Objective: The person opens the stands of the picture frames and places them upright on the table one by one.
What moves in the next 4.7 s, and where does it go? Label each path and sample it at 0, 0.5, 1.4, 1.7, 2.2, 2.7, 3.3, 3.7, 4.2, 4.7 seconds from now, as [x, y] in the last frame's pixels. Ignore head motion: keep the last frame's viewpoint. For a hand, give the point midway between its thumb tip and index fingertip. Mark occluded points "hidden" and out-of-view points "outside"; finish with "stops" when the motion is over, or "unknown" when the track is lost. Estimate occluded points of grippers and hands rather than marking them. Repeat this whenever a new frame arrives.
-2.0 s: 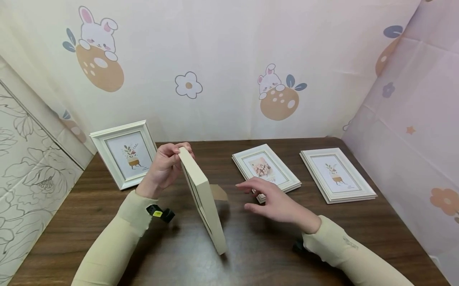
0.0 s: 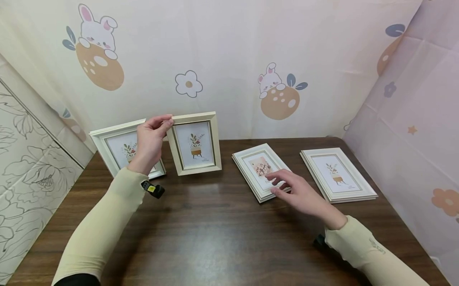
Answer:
left hand: [179, 117] [180, 121] [181, 124] [181, 123] [177, 121] [184, 132] [197, 161] [207, 178] [213, 194] [214, 205]
right hand: [275, 185] [274, 187] [278, 187] [279, 187] [283, 184] [288, 173] [292, 158] [290, 148] [285, 142] [278, 140]

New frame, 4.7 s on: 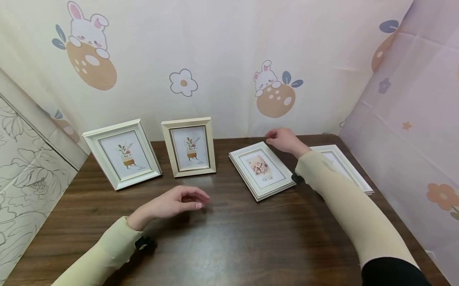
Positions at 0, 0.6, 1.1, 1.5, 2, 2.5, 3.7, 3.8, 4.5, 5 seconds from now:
white picture frame with pink flower print: [260, 168] [260, 168] [260, 168] [262, 167] [265, 168] [264, 170] [270, 174] [270, 175] [268, 175] [269, 178]
left hand: [212, 204] [214, 204] [213, 200] [209, 196] [203, 191] [192, 179] [184, 176] [185, 177] [193, 185] [208, 197]
right hand: [274, 138] [270, 142] [270, 143] [273, 141] [277, 140] [277, 138] [289, 136] [289, 137] [295, 135] [298, 138]

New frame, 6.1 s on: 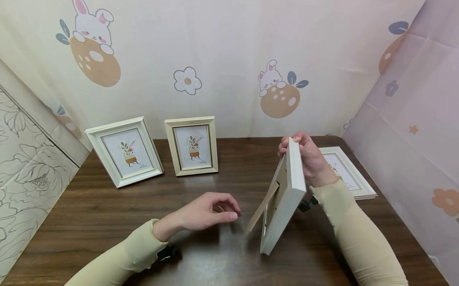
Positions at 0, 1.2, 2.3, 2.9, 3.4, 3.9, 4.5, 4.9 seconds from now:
white picture frame with pink flower print: [284, 195] [288, 199] [286, 193] [289, 182] [285, 162] [281, 148] [275, 144] [270, 147]
left hand: [246, 217] [242, 213] [229, 194] [218, 202] [209, 208] [197, 196] stops
right hand: [302, 144] [305, 146] [307, 143] [318, 138] [326, 127] [322, 119] [311, 117] [304, 120]

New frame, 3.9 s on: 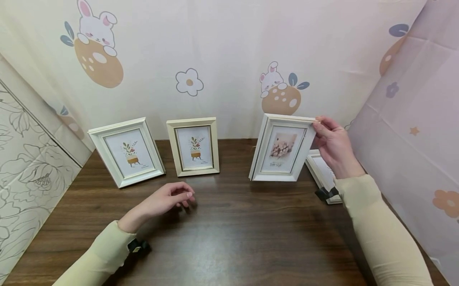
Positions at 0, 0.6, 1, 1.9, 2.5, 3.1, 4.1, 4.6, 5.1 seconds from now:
white picture frame with pink flower print: [282, 149] [276, 145] [271, 148] [266, 150] stops
white picture frame with plant print: [326, 175] [326, 175] [326, 175] [326, 175] [326, 175] [326, 175] [326, 175] [334, 169] [337, 167]
left hand: [198, 197] [198, 193] [199, 194] [198, 192] [196, 183] [211, 188] [221, 206] [218, 203] [213, 200]
right hand: [323, 120] [312, 118] [305, 121] [304, 124] [323, 136] [347, 139] [349, 150] [349, 149] [354, 146]

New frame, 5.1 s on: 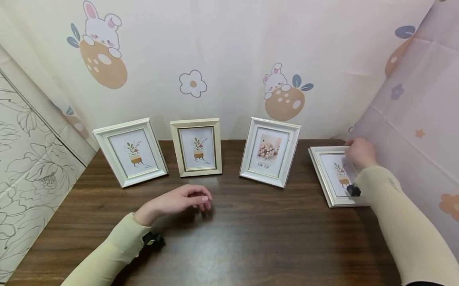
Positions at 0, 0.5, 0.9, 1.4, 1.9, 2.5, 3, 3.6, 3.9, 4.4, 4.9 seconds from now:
white picture frame with plant print: [343, 175] [347, 175] [345, 175] [347, 175] [348, 175] [346, 172] [347, 172] [343, 171] [338, 172] [328, 179] [317, 193]
left hand: [216, 201] [205, 195] [201, 192] [198, 189] [195, 184] [192, 180] [197, 185] [204, 193] [206, 195] [213, 203] [212, 194]
right hand: [358, 149] [367, 145] [362, 139] [365, 137] [370, 138] [374, 138] [381, 136] [383, 132] [379, 135] [363, 139] [346, 148]

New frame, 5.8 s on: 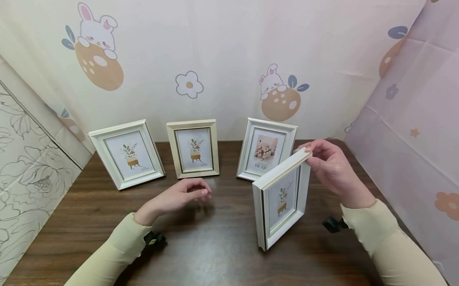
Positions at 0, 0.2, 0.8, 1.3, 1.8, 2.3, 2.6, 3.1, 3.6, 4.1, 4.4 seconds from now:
white picture frame with plant print: [283, 199] [280, 203] [280, 207] [277, 202] [278, 201] [284, 206] [289, 205] [315, 198] [337, 187] [343, 172] [344, 162]
left hand: [215, 195] [220, 195] [245, 201] [269, 218] [266, 220] [260, 216] [256, 215] [234, 206] [211, 199] [200, 196] [197, 198]
right hand: [313, 156] [310, 156] [303, 151] [302, 147] [303, 147] [305, 151] [310, 150] [341, 149] [375, 150] [392, 140] [396, 134]

